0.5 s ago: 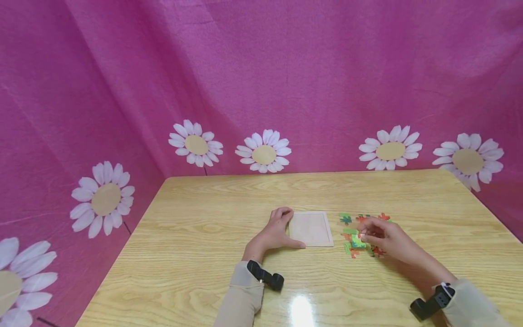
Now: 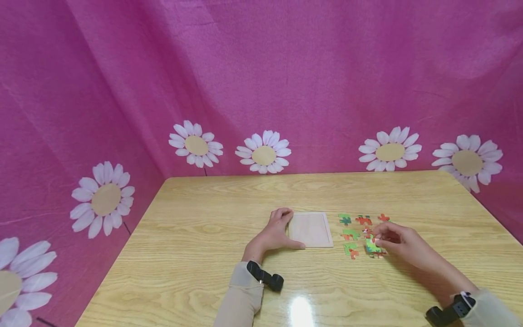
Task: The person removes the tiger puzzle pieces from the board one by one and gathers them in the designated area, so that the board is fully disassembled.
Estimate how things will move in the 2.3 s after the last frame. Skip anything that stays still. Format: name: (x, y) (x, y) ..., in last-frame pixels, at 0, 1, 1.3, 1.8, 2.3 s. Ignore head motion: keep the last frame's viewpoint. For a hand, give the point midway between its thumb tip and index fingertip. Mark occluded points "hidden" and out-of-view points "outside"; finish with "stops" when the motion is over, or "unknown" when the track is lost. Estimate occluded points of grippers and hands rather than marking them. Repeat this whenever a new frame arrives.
green jigsaw puzzle piece: (374, 247) (395, 252) stops
right hand: (372, 235) (393, 239) stops

